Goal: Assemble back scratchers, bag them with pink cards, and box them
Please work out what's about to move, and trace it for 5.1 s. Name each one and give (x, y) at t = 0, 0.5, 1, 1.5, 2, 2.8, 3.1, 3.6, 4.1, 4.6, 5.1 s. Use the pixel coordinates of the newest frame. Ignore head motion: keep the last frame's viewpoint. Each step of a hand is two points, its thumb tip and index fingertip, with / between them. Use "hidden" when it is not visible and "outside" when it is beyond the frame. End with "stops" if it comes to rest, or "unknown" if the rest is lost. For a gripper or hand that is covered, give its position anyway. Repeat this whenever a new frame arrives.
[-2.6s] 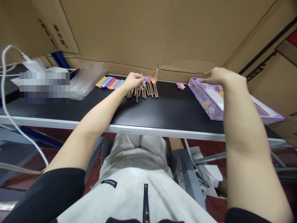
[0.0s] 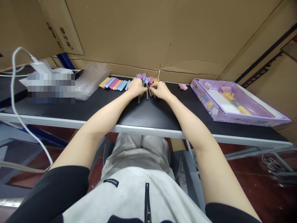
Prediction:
purple telescopic back scratcher: hidden (147, 84) (156, 75) (161, 76) (163, 76) (164, 75) (169, 72) (170, 73) (171, 73) (168, 76) (164, 77)
purple handle grip: (108, 83) (108, 83) (108, 83) (108, 83) (114, 80) (123, 75) (139, 83) (142, 83) (145, 79) (149, 81) (151, 82)
left hand: (145, 89)/(141, 89) (146, 85)/(144, 89) (149, 87)/(147, 87) (141, 79)/(139, 78) (117, 84)/(107, 77) (124, 79)/(123, 76) (140, 87)/(140, 84) (143, 87)/(143, 86) (148, 82)/(145, 82) (152, 83)/(148, 84) (153, 83)/(149, 85)
right hand: (151, 88)/(149, 89) (149, 86)/(148, 88) (148, 77)/(153, 84) (158, 71)/(159, 77) (158, 70)/(161, 76) (159, 66)/(160, 74) (166, 63)/(164, 72) (170, 61)/(166, 70) (174, 60)/(170, 71) (171, 65)/(165, 76) (164, 66)/(160, 77)

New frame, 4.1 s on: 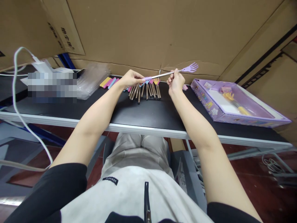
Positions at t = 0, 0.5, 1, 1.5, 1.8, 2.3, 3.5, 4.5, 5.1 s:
purple telescopic back scratcher: (172, 73) (168, 76) (165, 77) (165, 76) (164, 77) (164, 77) (165, 91) stops
purple handle grip: (145, 79) (149, 81) (151, 82) (152, 81) (152, 81) (152, 82) (165, 99) stops
left hand: (148, 82)/(145, 82) (152, 83)/(149, 84) (153, 83)/(150, 85) (154, 83)/(149, 85) (154, 83)/(150, 85) (156, 82)/(151, 85) (141, 80)/(138, 84) (143, 89)/(142, 86) (142, 89)/(142, 87)
right hand: (174, 61)/(170, 72) (171, 65)/(165, 76) (164, 66)/(160, 77) (170, 65)/(169, 78) (172, 67)/(170, 79) (170, 63)/(169, 78) (162, 89)/(165, 89) (167, 92)/(167, 91) (167, 88)/(168, 89)

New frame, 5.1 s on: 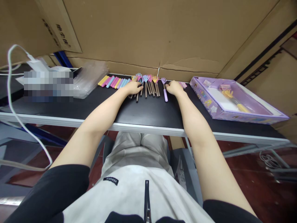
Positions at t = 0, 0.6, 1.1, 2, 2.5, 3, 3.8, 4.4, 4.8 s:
purple telescopic back scratcher: (165, 89) (165, 84) (160, 71) (164, 68) (158, 66) (157, 71) (152, 72) (153, 70) (155, 75)
purple handle grip: (166, 96) (167, 92) (150, 89) (136, 74) (126, 70) (116, 74) (135, 73) (118, 69) (123, 74)
left hand: (141, 87)/(141, 85) (146, 83)/(148, 83) (158, 83)/(153, 88) (141, 74)/(138, 78) unknown
right hand: (166, 86)/(168, 87) (162, 84)/(164, 84) (152, 73)/(156, 76) (180, 53)/(180, 67) (183, 52)/(182, 65) (194, 57)/(189, 68) (161, 64)/(161, 72) (185, 68)/(184, 74) (180, 70)/(181, 77)

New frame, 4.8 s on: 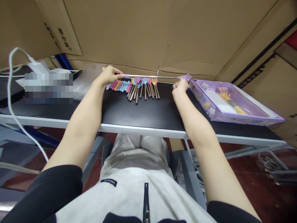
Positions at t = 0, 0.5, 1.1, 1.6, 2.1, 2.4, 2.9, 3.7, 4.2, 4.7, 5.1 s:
purple telescopic back scratcher: (154, 77) (153, 80) (156, 77) (153, 77) (155, 75) (154, 79) (163, 85) (166, 90) stops
purple handle grip: (123, 76) (135, 79) (123, 76) (135, 78) (145, 84) (145, 91) (164, 93) (166, 97) (168, 97) stops
left hand: (127, 76)/(125, 78) (138, 79)/(136, 81) (127, 75)/(123, 78) (140, 79)/(137, 80) (151, 81)/(146, 86) (152, 85)/(148, 90) (142, 83)/(140, 88) (142, 86)/(139, 90) (142, 86)/(140, 90) (119, 65)/(117, 66) (75, 75)/(71, 76)
right hand: (179, 72)/(179, 80) (163, 72)/(164, 81) (184, 76)/(185, 81) (161, 70)/(163, 79) (149, 75)/(154, 80) (148, 81)/(152, 85) (162, 85)/(163, 86) (165, 90)/(167, 88) (166, 90)/(168, 88) (166, 87)/(168, 86) (166, 87)/(168, 87)

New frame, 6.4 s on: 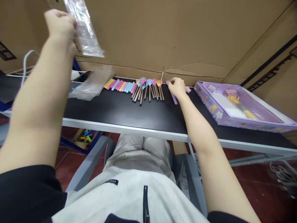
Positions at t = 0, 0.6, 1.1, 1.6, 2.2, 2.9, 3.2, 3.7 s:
clear plastic bag: (84, 25) (133, 56) (133, 75) (133, 73) (136, 76) (129, 78) (128, 81) (132, 80)
left hand: (75, 21)/(70, 18) (137, 65)/(132, 68) (131, 69)/(123, 70) (128, 65)/(125, 68) (120, 58)/(119, 71) (145, 89)/(150, 77) (142, 86)/(146, 84) (140, 91)/(144, 80)
right hand: (168, 82)/(167, 84) (151, 84)/(153, 81) (158, 85)/(158, 80) (155, 83)/(156, 81) (159, 85)/(159, 81) (154, 87)/(154, 85) (150, 87)/(152, 87) (157, 85)/(151, 84)

